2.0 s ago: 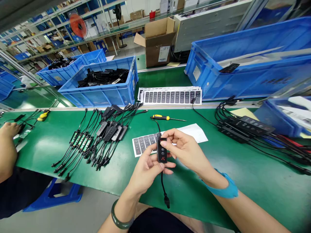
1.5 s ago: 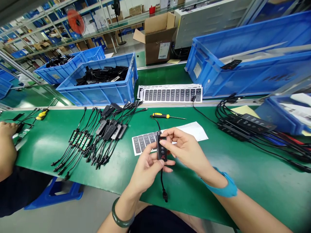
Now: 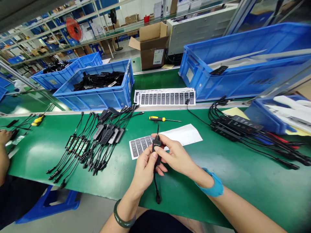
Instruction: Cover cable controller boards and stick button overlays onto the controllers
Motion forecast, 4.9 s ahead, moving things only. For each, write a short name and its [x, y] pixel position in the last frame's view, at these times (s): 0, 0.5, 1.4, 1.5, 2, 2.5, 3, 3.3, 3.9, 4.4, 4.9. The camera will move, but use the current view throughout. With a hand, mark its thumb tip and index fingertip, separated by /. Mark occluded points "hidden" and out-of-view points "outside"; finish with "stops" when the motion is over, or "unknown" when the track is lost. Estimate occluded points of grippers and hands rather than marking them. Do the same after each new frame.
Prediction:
black cable controller with button overlay: [156, 151] [224, 104] hidden hidden hidden hidden hidden hidden hidden hidden hidden
black cable controller: [106, 135] [106, 135] [106, 135] [105, 137] [114, 134] [145, 145] [146, 146] [146, 147] [146, 148] [147, 147] [151, 143]
black button overlay: [149, 142] [149, 142] [173, 128] [171, 129] [156, 127] [149, 144] [149, 146] [149, 147] [148, 147] [149, 147] [152, 143]
left hand: [158, 149]/[162, 148] [154, 169]/[153, 154] [116, 147]/[115, 140] [106, 144]/[101, 139] [118, 139]/[117, 133] [156, 158]/[152, 140] [155, 159]/[151, 139] [156, 160]/[152, 139] [156, 157]/[152, 138] [158, 156]/[152, 137] [164, 157]/[159, 140]
right hand: [154, 148]/[148, 139] [227, 106]/[217, 102] [183, 119]/[183, 121] [179, 123]/[180, 124] [163, 120]/[164, 122] [148, 134]/[148, 131] [146, 136]/[147, 135] [147, 137]/[146, 136] [146, 138]/[146, 136] [147, 137]/[147, 133] [145, 150]/[143, 131]

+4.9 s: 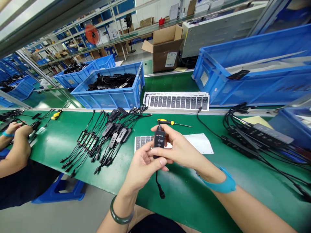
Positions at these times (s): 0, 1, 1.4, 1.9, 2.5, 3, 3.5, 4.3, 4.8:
black cable controller: [158, 144] [223, 107] hidden hidden hidden hidden hidden hidden hidden
black cable controller: [121, 135] [121, 135] [121, 135] [121, 135] [124, 136] [152, 147] [159, 151] stops
black button overlay: [159, 144] [223, 107] hidden hidden hidden hidden hidden hidden hidden
black button overlay: [148, 140] [148, 140] [148, 140] [153, 139] [170, 130] [163, 142] [160, 151] stops
white overlay backing sheet: [174, 144] [174, 144] [172, 144] [170, 140] stops
left hand: [171, 159]/[167, 142] [162, 160]/[161, 147] [147, 164]/[149, 153] [142, 160]/[145, 150] [125, 142]/[123, 137] [162, 160]/[158, 141] [169, 167]/[165, 142] [169, 166]/[164, 142] [169, 164]/[166, 141]
right hand: [152, 150]/[151, 132] [217, 105]/[210, 90] [207, 125]/[203, 122] [161, 132]/[162, 135] [183, 122]/[184, 124] [164, 133]/[170, 134] [157, 142]/[162, 140] stops

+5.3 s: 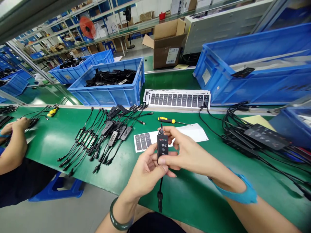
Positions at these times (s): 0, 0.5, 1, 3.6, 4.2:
black cable controller: [162, 149] [161, 148] [240, 91] hidden hidden
black cable controller: [126, 133] [126, 133] [126, 133] hidden [171, 149]
black button overlay: [163, 149] [162, 148] [244, 90] hidden hidden
black button overlay: [148, 140] [148, 140] [148, 140] hidden [176, 151]
left hand: [175, 165]/[170, 143] [167, 148]/[173, 152] [155, 155]/[155, 142] unknown
right hand: [157, 154]/[158, 134] [163, 142]/[156, 140] [242, 98]/[234, 84] outside [173, 136]/[174, 136]

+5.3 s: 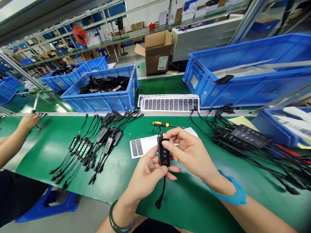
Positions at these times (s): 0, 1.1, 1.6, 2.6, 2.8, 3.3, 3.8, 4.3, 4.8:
black cable controller: [164, 152] [165, 152] [166, 152] [162, 151] [158, 149] [226, 103] hidden hidden hidden
black button overlay: [165, 153] [166, 152] [167, 152] [162, 151] [160, 149] [226, 103] hidden hidden hidden
black button overlay: [139, 148] [139, 148] [139, 148] [139, 148] [139, 148] [139, 148] [139, 148] [143, 138] [166, 133]
left hand: [172, 166]/[169, 142] [175, 164]/[169, 141] [177, 164]/[170, 142] [165, 152]/[170, 154] [165, 156]/[164, 143] [154, 166]/[156, 153] [166, 179]/[160, 157] [162, 174]/[156, 155] [112, 149]/[110, 146]
right hand: [162, 141]/[164, 140] [163, 140]/[165, 141] [163, 141]/[166, 137] [162, 148]/[155, 138] [164, 138]/[154, 129] [221, 108]/[210, 99] [162, 134]/[156, 132] [147, 131]/[149, 134] [175, 126]/[176, 128]

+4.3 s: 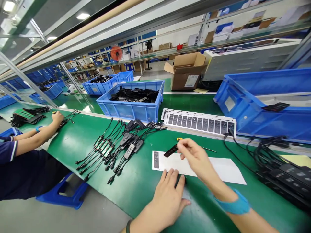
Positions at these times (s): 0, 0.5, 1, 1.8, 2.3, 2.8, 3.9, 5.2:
black cable controller: [129, 151] [133, 151] [179, 164] [187, 171] [188, 171] [187, 170] [189, 174] hidden
black button overlay: [171, 151] [203, 152] [190, 167] [189, 172] [189, 172] [188, 171] [189, 175] hidden
left hand: [185, 197]/[181, 173] [134, 154]/[133, 151] [192, 180]/[184, 159] [199, 189]/[193, 163] [200, 187]/[194, 163] [199, 186]/[193, 163] [208, 199]/[200, 179] [198, 205]/[196, 177]
right hand: [177, 145]/[178, 149] [217, 146]/[216, 149] [190, 156]/[192, 157] [187, 161]/[186, 159] [187, 161]/[186, 159] [185, 161]/[185, 157] [192, 153]/[192, 168] [289, 154]/[272, 146]

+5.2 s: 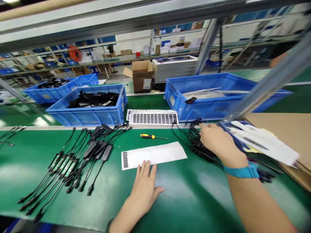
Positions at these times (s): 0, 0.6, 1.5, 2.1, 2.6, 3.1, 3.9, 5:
black cable controller: [106, 152] [106, 152] [135, 159] [142, 162] [142, 162] [142, 162] [141, 161] [198, 115]
black cable controller: hidden hidden hidden [107, 158] [107, 158] [107, 158] [107, 158] [117, 160]
black button overlay: [125, 160] [123, 161] [145, 153] [143, 162] [142, 162] [142, 162] [141, 161] [199, 115]
white overlay backing sheet: [154, 155] [159, 157] [160, 161] stops
left hand: [159, 188]/[156, 165] [165, 189]/[158, 165] [142, 166]/[140, 155] [152, 175]/[147, 155] [151, 175]/[146, 155] [151, 173]/[147, 155] [151, 173]/[148, 158] [124, 162]/[122, 153]
right hand: [198, 131]/[192, 128] [124, 153]/[123, 156] [146, 145]/[150, 145] [141, 153]/[143, 152] [140, 154]/[143, 152] [141, 154]/[142, 152] [138, 166]/[139, 148] [194, 118]/[189, 107]

